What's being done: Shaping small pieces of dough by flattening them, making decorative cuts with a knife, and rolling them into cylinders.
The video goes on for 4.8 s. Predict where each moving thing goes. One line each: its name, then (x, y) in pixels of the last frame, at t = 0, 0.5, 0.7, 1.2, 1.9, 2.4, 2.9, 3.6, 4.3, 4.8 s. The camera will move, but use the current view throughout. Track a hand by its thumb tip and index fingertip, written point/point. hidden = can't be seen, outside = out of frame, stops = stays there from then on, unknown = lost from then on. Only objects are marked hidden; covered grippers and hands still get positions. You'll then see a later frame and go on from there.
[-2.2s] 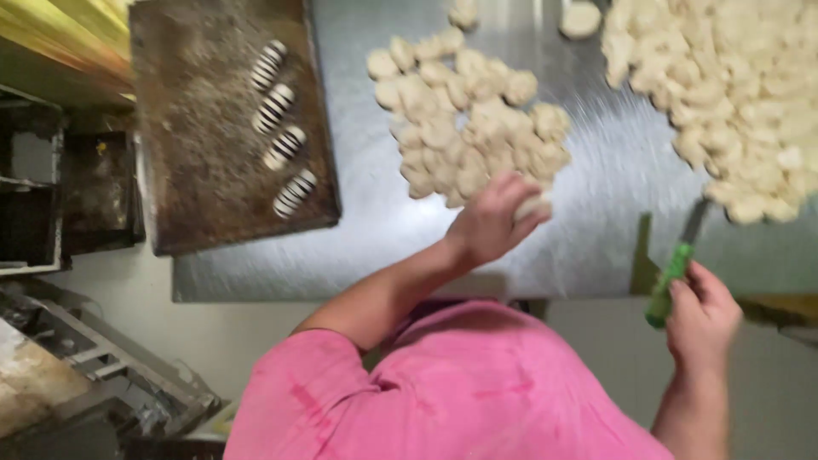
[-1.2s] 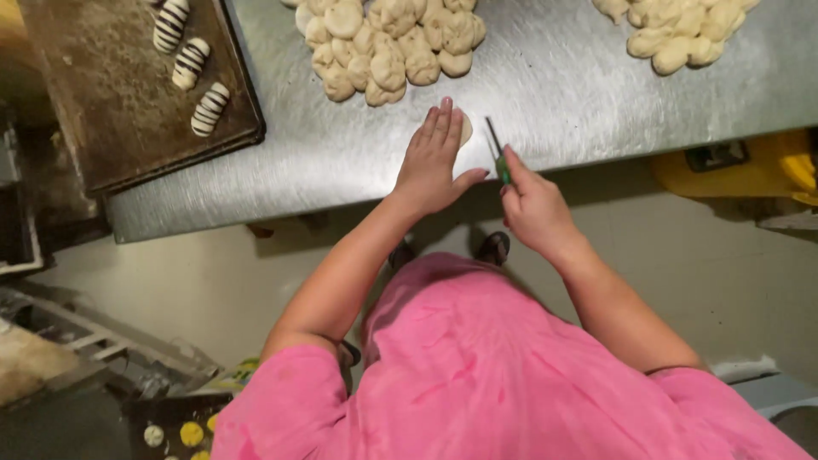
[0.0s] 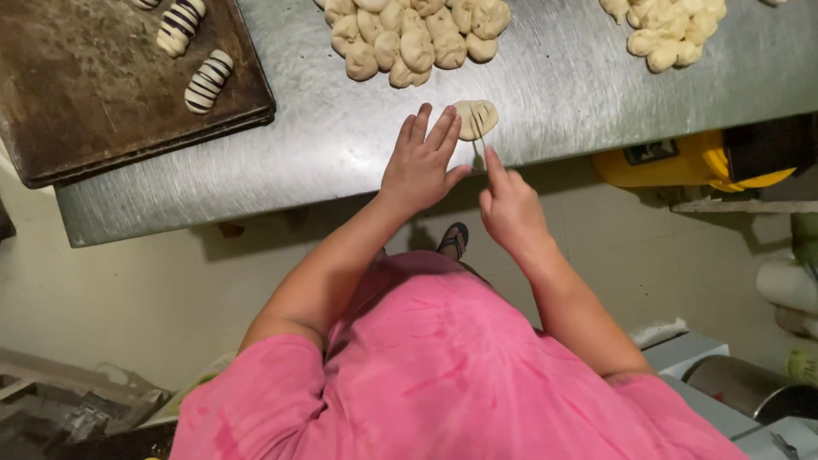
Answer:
green-handled knife: (484, 148) (465, 128) (474, 144) (530, 120) (556, 65) (556, 65) (534, 61) (574, 133) (580, 146) (523, 151)
small dough piece: (473, 120) (475, 119) (472, 117) (473, 122) (482, 150) (472, 143) (492, 133) outside outside outside
left hand: (469, 170)/(458, 119) (447, 155)/(457, 122) (442, 158)/(455, 121) (449, 143)/(449, 111) (483, 169)/(471, 138) (472, 155)/(457, 129) (485, 142)/(476, 132) outside (447, 101)/(440, 91) (469, 150)/(455, 110)
right hand: (488, 190)/(485, 150) (475, 174)/(471, 134) (482, 200)/(479, 158) (536, 157)/(535, 117) (486, 160)/(481, 138) (476, 153)/(474, 128) (530, 85)/(539, 46) (572, 136)/(584, 118) (590, 154)/(584, 143) (525, 180)/(521, 143)

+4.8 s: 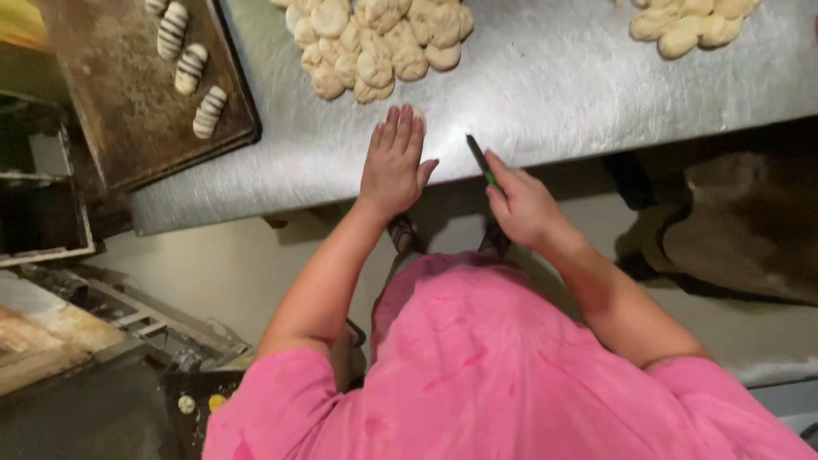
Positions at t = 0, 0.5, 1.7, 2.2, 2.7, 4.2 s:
green-handled knife: (484, 166) (442, 150) (431, 141) (425, 160) (528, 88) (528, 88)
small dough piece: (412, 119) (405, 133) (392, 139) (398, 138) (407, 140) (412, 140)
left hand: (437, 165)/(421, 126) (410, 166)/(397, 128) (383, 160)/(383, 145) (382, 166)/(383, 156) (396, 141)/(393, 129) (407, 162)/(396, 129)
right hand: (488, 196)/(483, 157) (447, 184)/(435, 151) (421, 186)/(405, 153) (419, 200)/(404, 165) (408, 135)/(411, 132) (418, 156)/(421, 126)

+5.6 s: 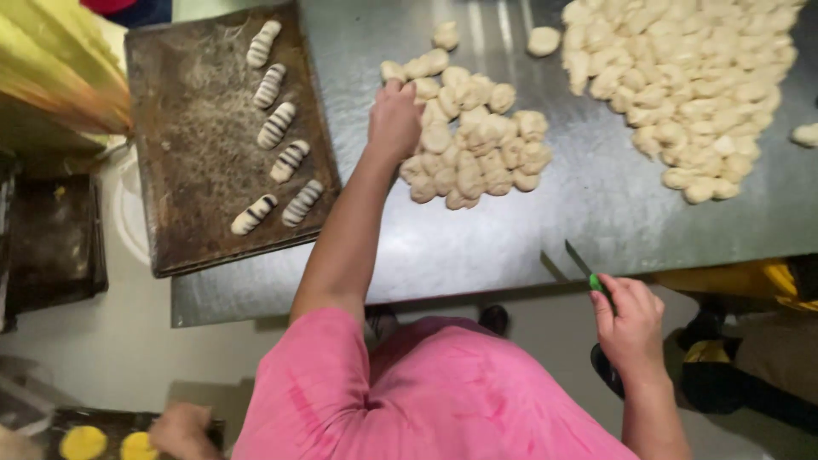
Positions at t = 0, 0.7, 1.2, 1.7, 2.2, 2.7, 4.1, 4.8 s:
green-handled knife: (591, 276) (629, 281) (574, 283) (520, 256) (525, 272) (504, 255) (602, 178) (602, 178)
small dough piece: hidden (510, 233) (508, 240) (505, 246) (512, 250) (511, 246) (505, 272) (489, 241)
left hand: (422, 109)/(414, 102) (513, 233)/(523, 213) (542, 288)/(530, 241) (514, 279)/(511, 246) (506, 271)/(505, 245) (501, 274)/(502, 253) (517, 287)/(506, 261) (515, 260)/(496, 230)
right hand: (596, 297)/(600, 278) (653, 279)/(640, 266) (587, 296)/(583, 263) (539, 287)/(530, 257) (543, 311)/(532, 276) (523, 298)/(512, 265) (530, 281)/(527, 263) (508, 256)/(505, 234)

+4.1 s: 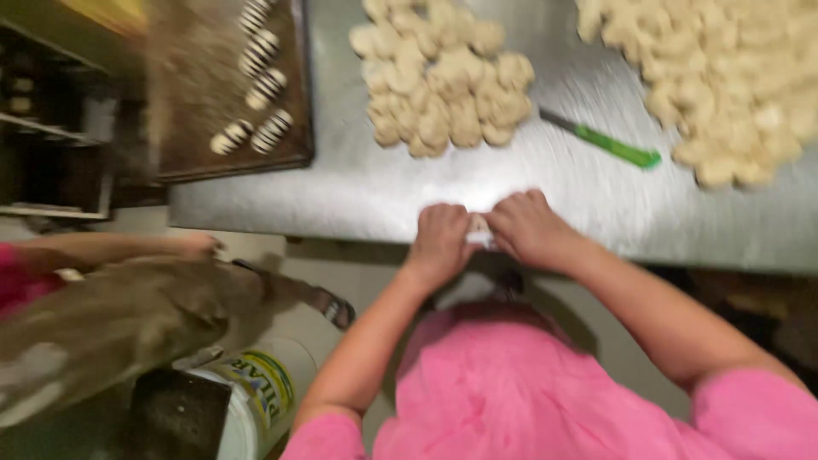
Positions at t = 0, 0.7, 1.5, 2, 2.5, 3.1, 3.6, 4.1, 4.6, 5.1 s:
green-handled knife: (601, 139) (601, 139) (601, 139) (580, 136) (591, 199) (599, 227) (522, 208) (477, 199) (468, 208) (455, 205)
small dough piece: (478, 229) (468, 194) (473, 199) (436, 168) (332, 136) (224, 103) stops
small dough piece: (364, 40) (364, 40) (364, 40) (364, 40) (364, 40) (357, 58) (465, 180) (459, 184) stops
left hand: (481, 244)/(472, 215) (479, 215)/(466, 181) (484, 219)/(472, 180) (440, 178)/(435, 169) (258, 81)/(228, 56) (375, 78)/(353, 57) (488, 217)/(476, 178) (466, 214)/(461, 182) (455, 211)/(451, 184) (443, 208)/(445, 190)
right hand: (491, 239)/(493, 220) (471, 210)/(475, 187) (487, 215)/(482, 189) (590, 156)/(592, 133) (592, 202)/(600, 185) (600, 220)/(596, 207) (530, 234)/(523, 189) (486, 243)/(481, 199) (472, 250)/(471, 207) (457, 245)/(453, 203)

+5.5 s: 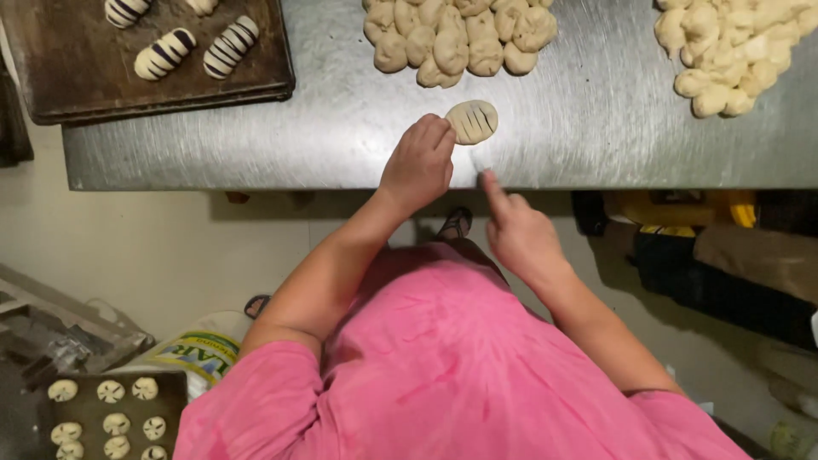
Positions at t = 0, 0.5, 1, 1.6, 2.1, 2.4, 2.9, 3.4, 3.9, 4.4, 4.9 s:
green-handled knife: (479, 171) (600, 102) (600, 102) (600, 102) (549, 93) (552, 101) (577, 156) (596, 206) (573, 185) (539, 172) (506, 156)
small dough piece: (472, 121) (469, 122) (475, 152) (468, 131) (476, 124) outside outside stops
small dough piece: outside outside outside outside outside outside outside (516, 136) (512, 135) stops
left hand: (447, 149)/(453, 132) (468, 128)/(465, 119) (480, 170)/(473, 138) (474, 146)/(460, 103) (470, 126)/(467, 111) outside outside (507, 119)/(520, 119) (537, 179)/(524, 121) (504, 155)/(512, 120) (500, 152)/(507, 119)
right hand: (496, 213)/(488, 164) (475, 139)/(468, 110) (484, 162)/(481, 142) (480, 141)/(483, 109) (553, 115)/(558, 96) (553, 119)/(558, 103) (576, 158)/(570, 148) (590, 185)/(578, 171) (568, 181)/(565, 145) (539, 190)/(546, 148) (514, 189)/(521, 140)

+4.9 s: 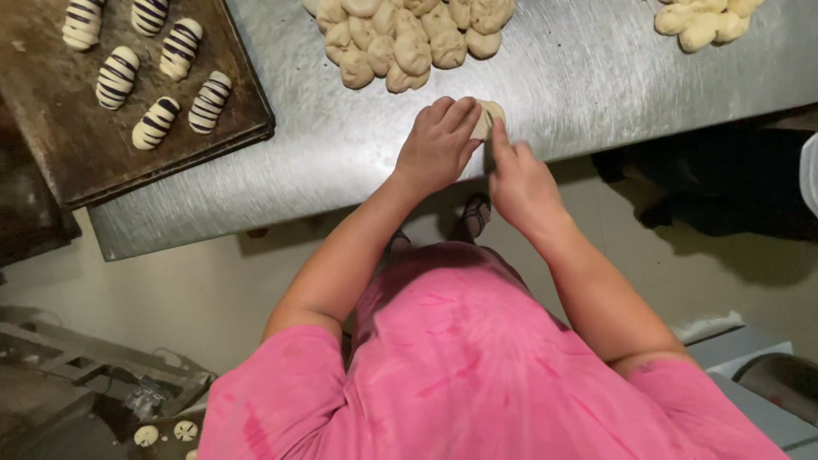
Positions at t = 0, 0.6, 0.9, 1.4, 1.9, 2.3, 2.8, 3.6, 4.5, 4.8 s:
green-handled knife: (489, 143) (486, 147) (481, 161) (466, 153) (532, 77) (576, 44) (576, 44) (560, 56) (564, 106) (606, 120)
small dough piece: (486, 120) (487, 123) (484, 129) (485, 124) (482, 122) (485, 159) (478, 138) (469, 112) outside outside
left hand: (482, 141)/(482, 107) (470, 140)/(474, 114) (465, 141)/(471, 121) (463, 140)/(463, 130) (455, 126)/(460, 111) (484, 159)/(478, 141) (486, 158)/(469, 133) (458, 117)/(453, 105) outside (434, 35)/(440, 9)
right hand: (505, 173)/(500, 125) (496, 191)/(489, 144) (487, 192)/(486, 141) (478, 187)/(475, 135) (533, 119)/(524, 83) (487, 168)/(487, 143) (485, 155)/(484, 130) (572, 74)/(576, 49) (564, 123)/(576, 103) (605, 133)/(616, 114)

